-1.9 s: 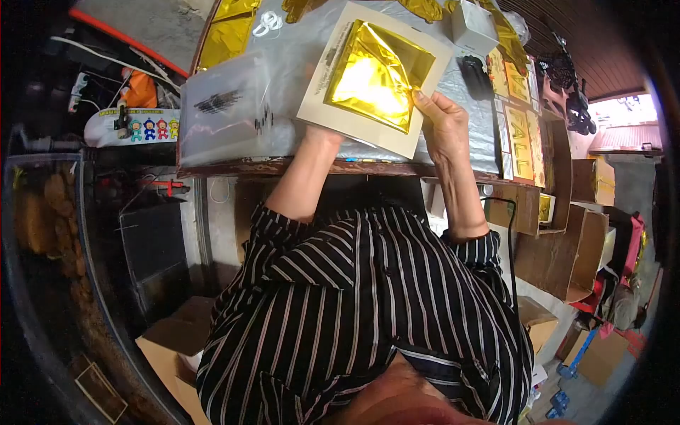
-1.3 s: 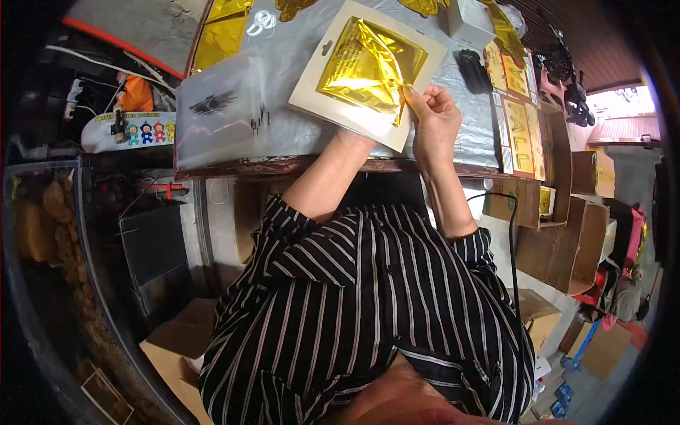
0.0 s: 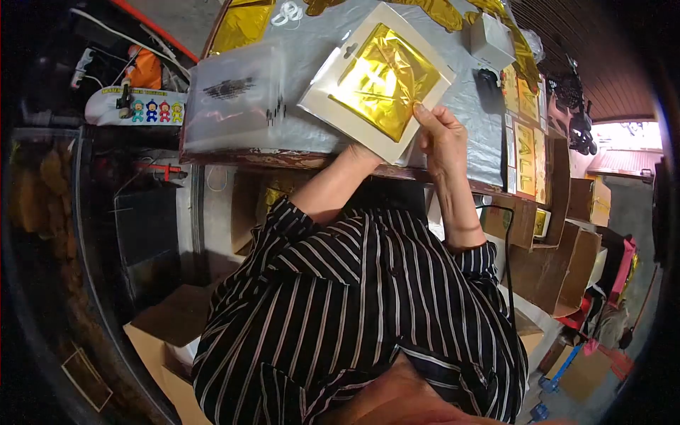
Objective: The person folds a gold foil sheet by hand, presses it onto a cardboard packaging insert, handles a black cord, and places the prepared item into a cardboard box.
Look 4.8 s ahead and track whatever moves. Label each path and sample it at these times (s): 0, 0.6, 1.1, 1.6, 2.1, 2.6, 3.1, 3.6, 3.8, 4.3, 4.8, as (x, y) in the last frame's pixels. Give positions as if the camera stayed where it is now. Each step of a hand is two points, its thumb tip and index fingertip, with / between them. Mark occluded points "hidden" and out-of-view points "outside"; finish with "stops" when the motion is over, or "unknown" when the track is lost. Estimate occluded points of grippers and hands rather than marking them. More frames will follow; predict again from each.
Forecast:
gold foil and cardboard insert in clear sleeve: (380, 81) (406, 90) (411, 102) (415, 106) (401, 104) (393, 97) (416, 120) (418, 110) (418, 113) (414, 116) (426, 127)
left hand: (411, 105)/(414, 88) (358, 55)/(366, 58) (374, 94)/(383, 54) (366, 79)/(371, 48) (410, 106)/(433, 115) (412, 113)/(430, 119) (398, 42)/(404, 35) (421, 78)/(418, 74) (426, 79)/(426, 74) (420, 92)/(423, 84) (430, 106)/(423, 106)
right hand: (419, 109)/(422, 112) (446, 114)/(447, 114) (452, 121)/(452, 122) (457, 128)/(455, 126) (440, 126)/(445, 131) (435, 119)/(441, 124) (468, 114)/(469, 116) (475, 130)/(472, 115) (477, 135)/(473, 132) (467, 135)/(462, 123) (448, 96)/(460, 103)

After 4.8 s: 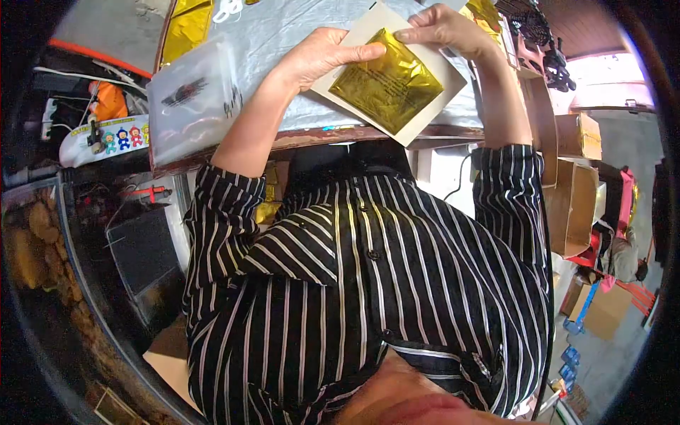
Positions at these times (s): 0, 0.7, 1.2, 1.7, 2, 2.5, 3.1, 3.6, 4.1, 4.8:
gold foil and cardboard insert in clear sleeve: (388, 78) (379, 83) (369, 82) (360, 66) (343, 61) stops
black cord: (461, 170) (461, 170) (461, 170) (461, 170) (461, 170) (461, 170) (461, 170) (461, 170) (457, 221) (469, 235)
left hand: (382, 49)/(378, 55) (343, 37)/(354, 47) (348, 44)/(347, 44) (330, 27)/(331, 30) (314, 32)/(296, 19) (346, 94)/(325, 35) (413, 120)/(423, 84) (426, 138)/(426, 135) (445, 234)/(459, 206) (480, 211)/(481, 190)
right hand: (400, 38)/(416, 44) (418, 65)/(426, 63) (418, 39)/(415, 42) (401, 28)/(399, 39) (382, 23)/(390, 23) (346, 65)/(352, 31) (353, 47)/(373, 16) unknown

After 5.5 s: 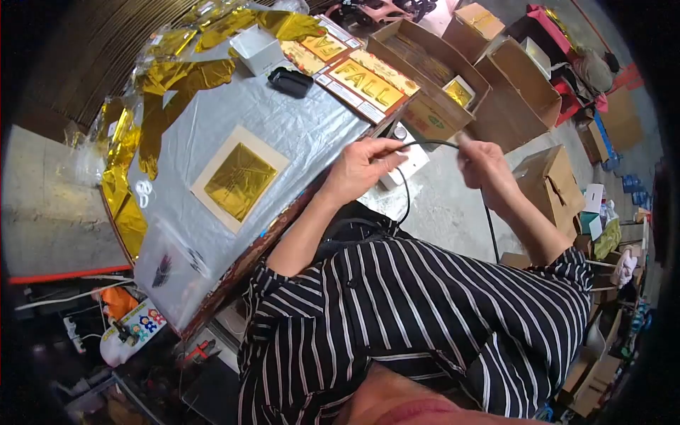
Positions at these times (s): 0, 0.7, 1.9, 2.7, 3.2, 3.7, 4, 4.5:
black cord: (433, 141) (459, 188) (448, 207) (450, 212) (433, 214) (439, 239) (442, 232) (442, 232)
left hand: (399, 160)/(402, 156) (425, 181)/(421, 197) (437, 194)/(420, 209) (454, 228)/(461, 235) (436, 219)/(442, 217) (455, 229)/(453, 224) (424, 211)/(426, 210) (406, 233)/(404, 226)
right hand: (461, 139)/(467, 169) (498, 192)/(517, 189) (458, 178)/(447, 163) (496, 157)/(468, 165) (433, 245)/(443, 256) (447, 233)/(439, 236) (417, 168)/(413, 156) (405, 214)/(423, 202)

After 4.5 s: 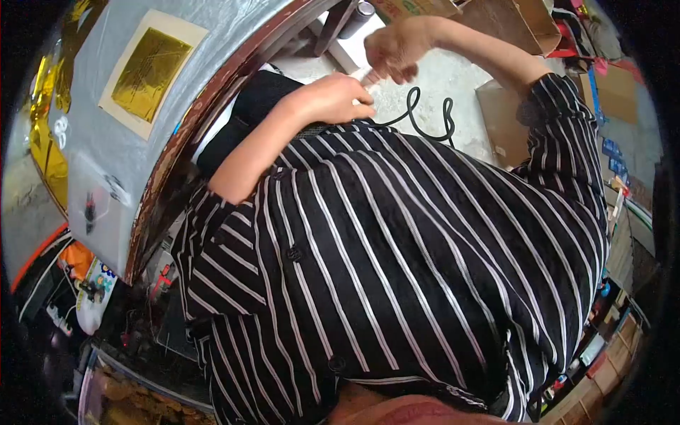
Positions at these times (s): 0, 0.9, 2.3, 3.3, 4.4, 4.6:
black cord: (423, 122) (425, 87) hidden hidden hidden hidden
left hand: (369, 116)/(365, 108) (391, 82)/(398, 84) (205, 186)/(210, 185) (211, 241)/(213, 245) (236, 277)/(238, 279) (172, 226)/(173, 219)
right hand: (368, 90)/(395, 79) (445, 166)/(446, 174) (424, 98)/(418, 97) (437, 93)/(429, 94) (441, 102)/(433, 105) (305, 10)/(297, 9)

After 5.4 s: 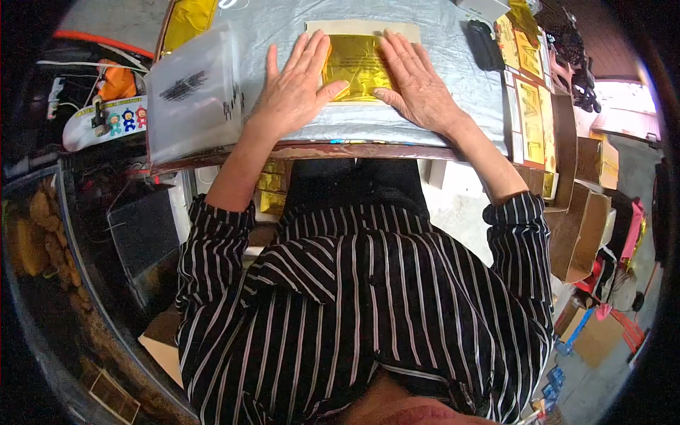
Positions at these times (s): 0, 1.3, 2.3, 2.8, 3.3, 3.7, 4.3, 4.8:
gold foil and cardboard insert in clear sleeve: (359, 65) (364, 66) (371, 57) (371, 86) (368, 111) (370, 79) (369, 61) (369, 61)
left hand: (341, 79)/(326, 37) (328, 63)/(330, 37) (322, 38)/(287, 8) (343, 111)/(339, 65) (344, 124)/(345, 79) (321, 18)/(333, 36) (365, 88)/(341, 26) (358, 89)/(330, 20)
right hand: (376, 91)/(382, 41) (383, 73)/(409, 32) (421, 23)/(416, 20) (433, 95)/(427, 69) (416, 111)/(425, 73) (437, 54)/(424, 61) (374, 69)/(388, 30) (372, 74)/(390, 32)

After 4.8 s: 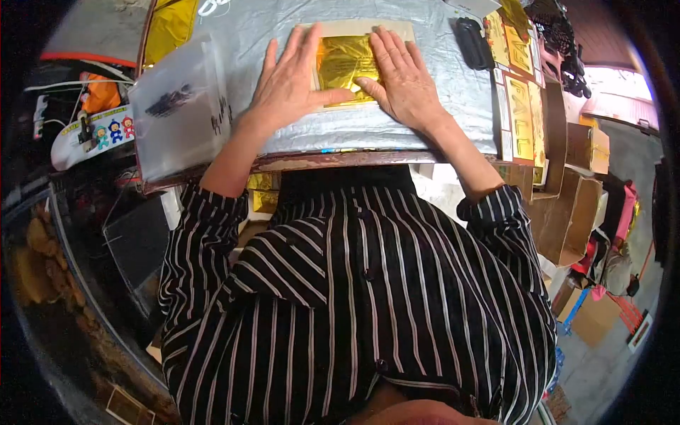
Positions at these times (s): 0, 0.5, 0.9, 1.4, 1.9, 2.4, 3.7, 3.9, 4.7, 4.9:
gold foil and cardboard insert in clear sleeve: (351, 65) (351, 65) (351, 65) (351, 65) (351, 65) (351, 65) (381, 86) (379, 96) (382, 105) (392, 105)
left hand: (346, 96)/(315, 26) (320, 81)/(289, 34) (312, 65)/(297, 30) (314, 74)/(296, 39) (311, 69)/(291, 36) (345, 77)/(324, 32) outside (359, 0)/outside (354, 12)/(374, 7) (365, 7)/(384, 0)
right hand: (360, 79)/(377, 35) (420, 41)/(429, 19) (403, 50)/(415, 24) unknown

